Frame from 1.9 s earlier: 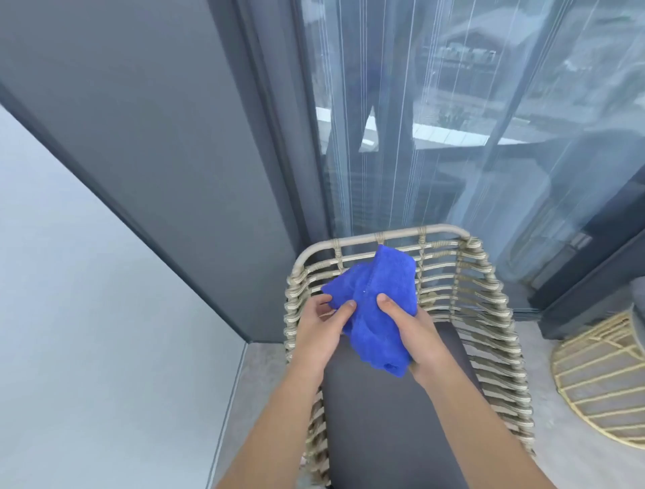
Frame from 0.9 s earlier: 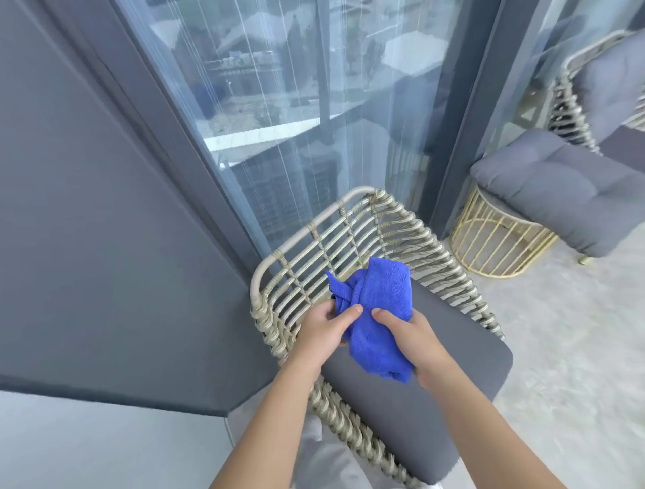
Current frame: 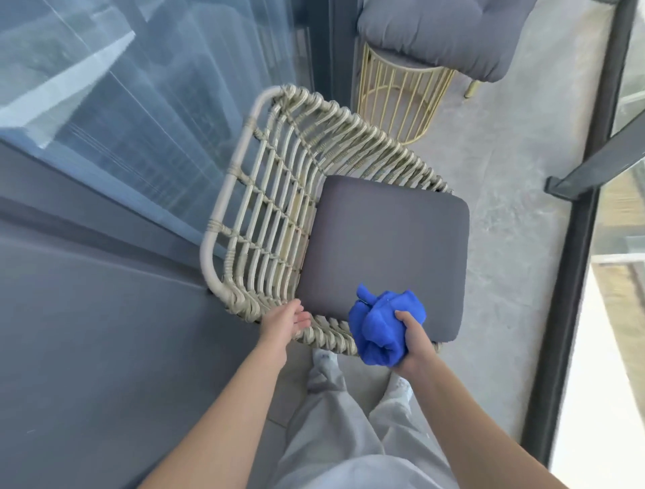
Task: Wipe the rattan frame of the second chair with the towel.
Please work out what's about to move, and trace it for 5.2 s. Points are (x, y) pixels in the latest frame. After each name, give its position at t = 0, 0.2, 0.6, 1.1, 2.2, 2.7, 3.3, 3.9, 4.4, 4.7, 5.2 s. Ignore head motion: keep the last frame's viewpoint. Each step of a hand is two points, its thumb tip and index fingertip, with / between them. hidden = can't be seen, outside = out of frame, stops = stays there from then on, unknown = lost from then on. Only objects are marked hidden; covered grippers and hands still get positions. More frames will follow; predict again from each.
blue towel: (384, 326) (360, 338) (344, 334) (356, 319) (481, 228) (508, 252) (485, 241) (482, 222) (487, 229) (488, 239) (476, 226)
rattan chair with grey seat: (338, 232) (338, 232) (334, 231) (338, 219) (398, 166) (403, 167) (426, 165) (429, 165) (421, 167) stops
left hand: (299, 306)/(305, 313) (272, 312)/(286, 319) (268, 304)/(262, 317) (274, 290)/(272, 297) (421, 244)/(421, 257) (477, 225)/(466, 219) stops
right hand: (393, 317)/(383, 314) (372, 338)/(360, 327) (353, 330)/(338, 331) (362, 316)/(346, 318) (479, 226)/(477, 220) (507, 251)/(506, 246) (486, 240)/(485, 235) (483, 218)/(474, 213) (489, 229)/(481, 222) (494, 238)/(487, 237) (469, 221)/(469, 219)

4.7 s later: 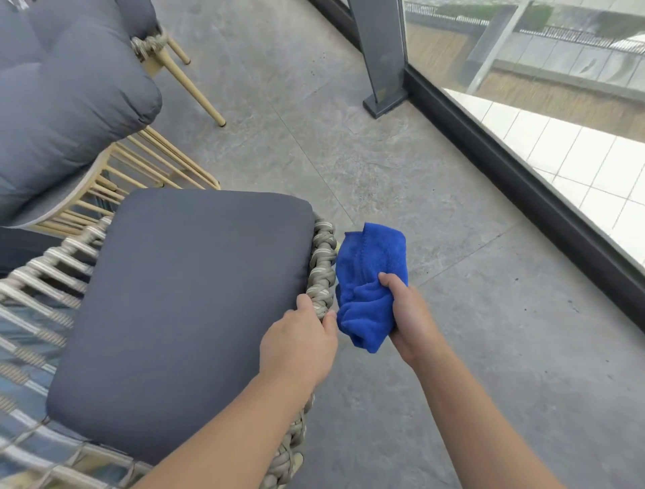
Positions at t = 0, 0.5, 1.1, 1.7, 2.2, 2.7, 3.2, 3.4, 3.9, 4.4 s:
blue towel: (370, 285) (339, 278) (355, 288) (344, 335) (342, 333) (355, 326) (332, 348) (328, 363) (341, 359) (347, 376)
rattan chair with grey seat: (139, 348) (141, 338) (142, 348) (136, 356) (134, 362) (136, 363) (134, 362) (134, 363) (132, 374) (107, 425)
left hand: (329, 307)/(309, 317) (327, 306)/(307, 315) (326, 300)/(307, 315) (324, 300)/(306, 313) (326, 298)/(307, 311) (326, 297)/(308, 312) (325, 296)/(307, 310) (323, 295)/(305, 308) (322, 291)/(303, 302) (302, 344)/(291, 351)
right hand: (375, 278)/(366, 282) (324, 282)/(320, 285) (359, 274)/(343, 274) (344, 320)/(332, 327) (338, 317)/(322, 316) (360, 310)/(341, 308) (319, 332)/(308, 339) (325, 344)/(314, 348) (344, 347)/(325, 343) (349, 366)/(335, 364)

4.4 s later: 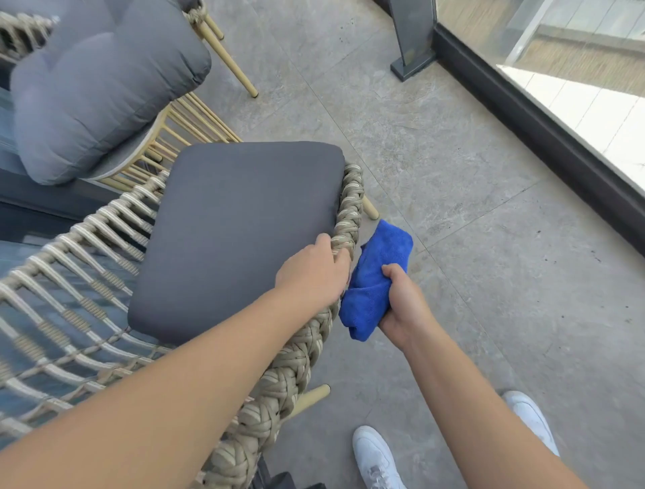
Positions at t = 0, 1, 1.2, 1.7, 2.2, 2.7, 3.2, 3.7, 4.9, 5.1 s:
blue towel: (374, 280) (363, 291) (370, 286) (338, 337) (348, 322) (368, 309) (377, 348) (331, 361) (345, 347) (361, 332)
rattan chair with grey seat: (192, 297) (183, 301) (182, 301) (184, 302) (186, 303) (190, 303) (180, 317) (147, 335) (147, 347) (145, 349)
left hand: (338, 245)/(328, 256) (329, 261)/(321, 283) (330, 260)/(322, 282) (328, 260)/(321, 283) (328, 259)/(320, 283) (329, 257)/(320, 281) (334, 272)/(322, 280) (303, 337)/(280, 363) (297, 334)/(281, 362) (296, 334)/(280, 362)
right hand: (376, 270)/(364, 273) (366, 277)/(348, 276) (373, 277)/(357, 276) (341, 321)/(324, 327) (350, 309)/(333, 307) (376, 295)/(354, 287) (379, 334)/(366, 335) (330, 342)/(307, 346) (349, 331)/(324, 328) (370, 319)/(344, 316)

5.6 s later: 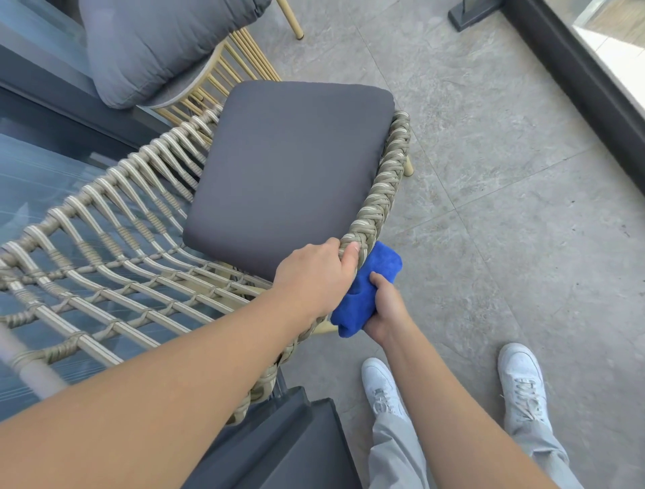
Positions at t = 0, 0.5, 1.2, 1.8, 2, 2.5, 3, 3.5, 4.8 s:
blue towel: (363, 289) (356, 292) (376, 280) (363, 327) (338, 330) (328, 329) (337, 320) (335, 345) (334, 341)
left hand: (351, 241)/(332, 264) (349, 242)/(330, 264) (348, 242)/(332, 264) (306, 306)/(288, 323) (318, 314)/(283, 335) (311, 308)/(279, 323) (313, 309)/(283, 323) (315, 309)/(284, 322) (310, 304)/(281, 319)
right hand: (368, 276)/(353, 280) (360, 283)/(343, 281) (387, 265)/(361, 262) (376, 319)/(360, 319) (347, 317)/(330, 320) (327, 326)/(308, 324) (339, 309)/(318, 305) (338, 338)/(325, 334) (341, 328)/(314, 325)

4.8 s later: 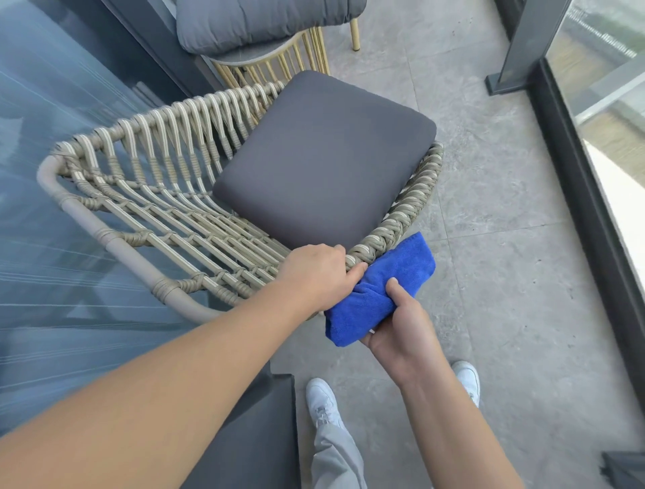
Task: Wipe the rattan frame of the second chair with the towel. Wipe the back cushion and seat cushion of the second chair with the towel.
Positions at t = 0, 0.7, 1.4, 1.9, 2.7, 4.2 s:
blue towel: (377, 289) (465, 177) outside outside outside outside
left hand: (363, 258)/(333, 266) (366, 154)/(430, 188) unknown
right hand: (386, 280)/(363, 275) (513, 119)/(433, 153) unknown

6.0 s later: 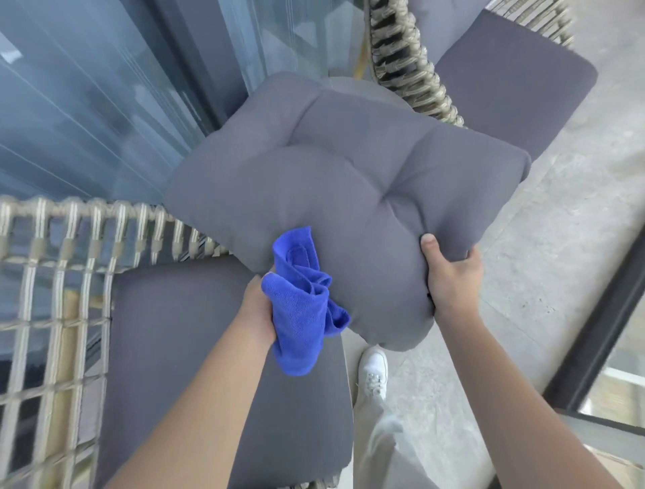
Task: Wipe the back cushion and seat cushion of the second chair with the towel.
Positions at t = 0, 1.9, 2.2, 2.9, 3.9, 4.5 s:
blue towel: (301, 300) hidden outside hidden outside outside
grey tufted back cushion: (343, 197) (89, 393) outside outside outside outside
right hand: (425, 234)/(440, 232) (223, 204)/(265, 221) (124, 238)/(109, 267) outside outside outside

